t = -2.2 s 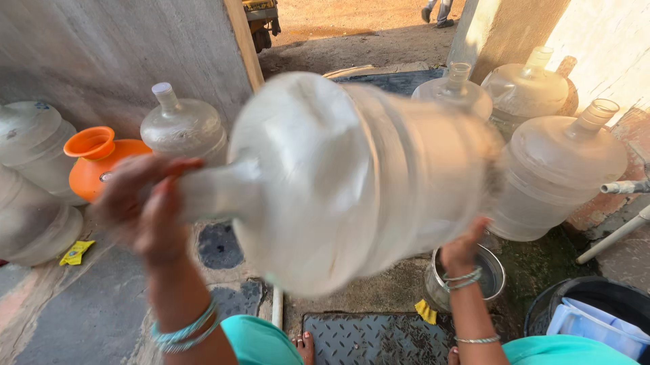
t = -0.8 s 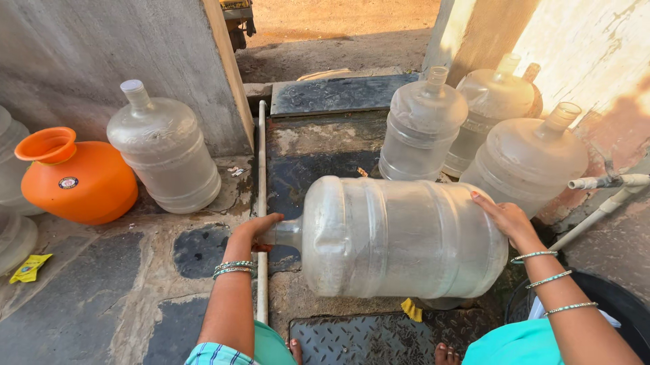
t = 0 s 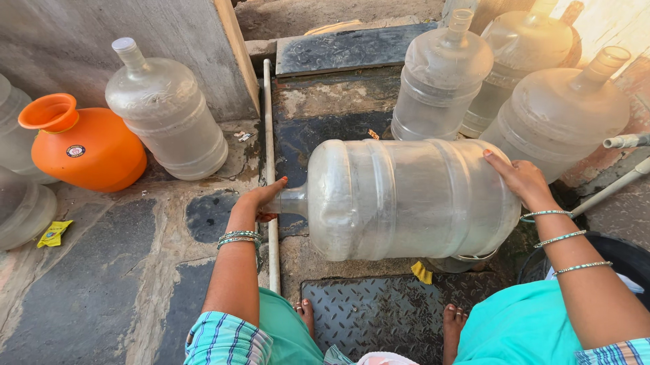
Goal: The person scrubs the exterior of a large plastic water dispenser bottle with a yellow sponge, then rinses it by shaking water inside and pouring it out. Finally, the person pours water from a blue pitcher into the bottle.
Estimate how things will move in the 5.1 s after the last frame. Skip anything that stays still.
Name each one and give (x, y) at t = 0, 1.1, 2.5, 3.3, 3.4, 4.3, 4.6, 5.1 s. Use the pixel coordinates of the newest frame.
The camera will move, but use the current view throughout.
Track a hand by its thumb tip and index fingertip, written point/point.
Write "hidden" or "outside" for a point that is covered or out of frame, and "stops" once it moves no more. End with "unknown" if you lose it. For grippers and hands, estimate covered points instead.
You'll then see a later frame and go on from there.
large translucent plastic water bottle: (408, 200) (405, 202) (396, 200) (418, 133) (412, 152) (400, 186) stops
left hand: (285, 178)/(278, 206) (283, 183)/(276, 209) (277, 171)/(264, 186) (261, 133)/(251, 122) (266, 137)/(257, 135) (277, 158)/(261, 162) stops
right hand: (488, 156)/(504, 178) (487, 159)/(493, 179) (482, 166)/(478, 176) (555, 135)/(540, 131) (534, 141)/(527, 143) (491, 157)/(500, 178) stops

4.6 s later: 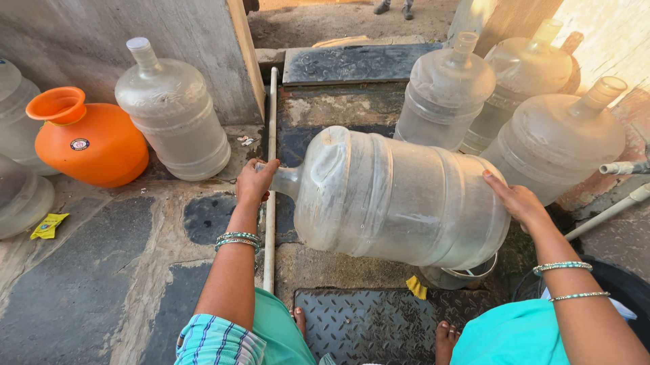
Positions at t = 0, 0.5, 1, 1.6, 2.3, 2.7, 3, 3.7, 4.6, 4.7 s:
large translucent plastic water bottle: (396, 199) (397, 199) (395, 202) (395, 204) (394, 206) (393, 208) (390, 207) (392, 209) stops
left hand: (278, 163)/(263, 166) (280, 166)/(262, 166) (279, 169)/(261, 168) (279, 171)/(263, 172) (281, 173)/(262, 172) (278, 173)/(262, 176) (276, 175)/(256, 176) (277, 176)/(256, 178) (280, 181)/(258, 179) (281, 181)/(258, 179)
right hand: (488, 175)/(495, 197) (486, 177)/(494, 198) (483, 179)/(494, 199) (481, 181)/(492, 201) (481, 184)/(492, 204) (480, 181)/(489, 205) (476, 182)/(487, 204) stops

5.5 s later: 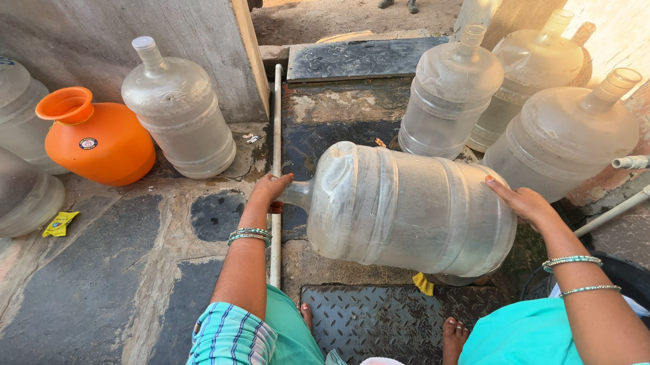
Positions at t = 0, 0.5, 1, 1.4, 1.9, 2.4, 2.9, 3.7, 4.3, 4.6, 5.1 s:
left hand: (291, 176)/(273, 176) (298, 183)/(281, 186) (298, 182)/(280, 183) (298, 183)/(283, 188) (297, 183)/(282, 188) (297, 183)/(281, 187) (304, 183)/(288, 189) (304, 185)/(288, 190) (302, 186)/(287, 194) stops
right hand: (490, 181)/(503, 206) (494, 183)/(506, 206) (494, 184)/(506, 206) (491, 184)/(511, 209) (489, 184)/(514, 207) (491, 182)/(512, 200) (504, 177)/(506, 198) (501, 179)/(506, 194) stops

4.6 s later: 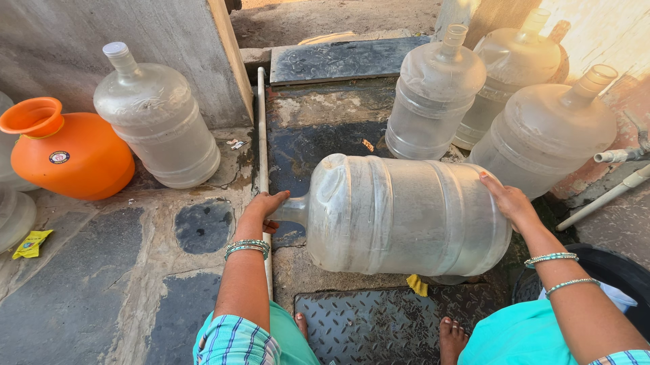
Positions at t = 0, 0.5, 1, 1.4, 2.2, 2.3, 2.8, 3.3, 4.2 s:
large translucent plastic water bottle: (403, 215) (404, 215) (436, 99) (403, 189) (393, 216) (394, 218) (439, 103) (397, 207) (401, 218)
left hand: (287, 194)/(271, 199) (287, 194)/(271, 202) (199, 137)/(198, 128) (257, 168)/(261, 181) (266, 182)/(263, 208) (267, 181)/(264, 205) (216, 141)/(213, 118) (261, 178)/(263, 196) (270, 190)/(268, 217)
right hand: (484, 177)/(493, 196) (482, 179)/(495, 198) (616, 143)/(574, 122) (531, 156)/(508, 156) (476, 179)/(490, 201) (475, 177)/(490, 201) (647, 167)/(603, 127) (495, 173)/(487, 180) (486, 181)/(491, 197)

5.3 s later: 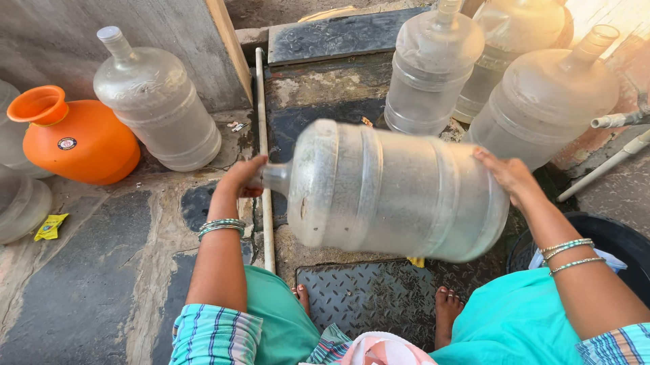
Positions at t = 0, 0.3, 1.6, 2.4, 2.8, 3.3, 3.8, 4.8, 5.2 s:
large translucent plastic water bottle: (392, 191) (425, 91) (407, 116) (426, 95) (396, 196) (419, 109) (404, 191) (386, 193) (425, 77)
left hand: (267, 152)/(260, 165) (225, 126)/(221, 117) (231, 124)/(239, 134) (209, 120)/(209, 123) (266, 160)/(265, 185) (213, 135)/(237, 120) (272, 161)/(273, 176) (253, 144)/(255, 172) (191, 93)/(188, 92)
right hand: (483, 151)/(491, 165) (623, 131)/(603, 110) (572, 109)/(558, 92) (592, 124)/(580, 91) (477, 151)/(489, 168) (558, 137)/(556, 108) (482, 154)/(501, 170) (472, 155)/(476, 167) (614, 112)/(577, 71)

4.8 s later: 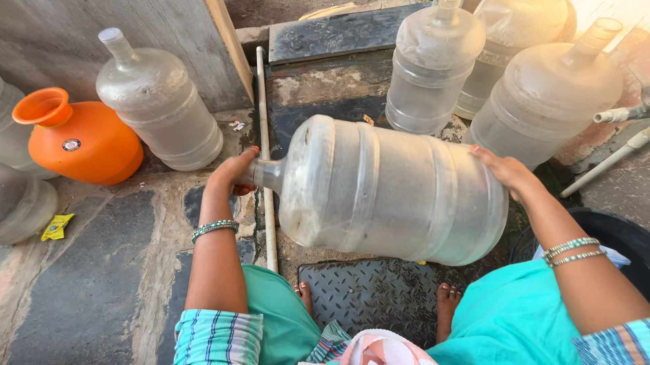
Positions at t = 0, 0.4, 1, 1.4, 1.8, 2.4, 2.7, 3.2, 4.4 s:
large translucent plastic water bottle: (389, 190) (424, 72) (399, 188) (412, 90) (403, 145) (416, 82) (417, 91) (399, 120) (411, 85)
left hand: (254, 143)/(257, 171) (187, 94)/(185, 93) (269, 152)/(266, 174) (216, 122)/(227, 116) (257, 134)/(268, 155) (201, 107)/(212, 114) (212, 108)/(230, 121) (246, 121)/(240, 121) (213, 110)/(212, 111)
right hand: (476, 149)/(481, 161) (624, 102)/(584, 60) (482, 144)/(486, 151) (598, 111)/(567, 84) (522, 116)/(510, 119) (587, 104)/(571, 65) (578, 99)/(571, 74) (517, 107)/(516, 102) (619, 115)/(583, 80)

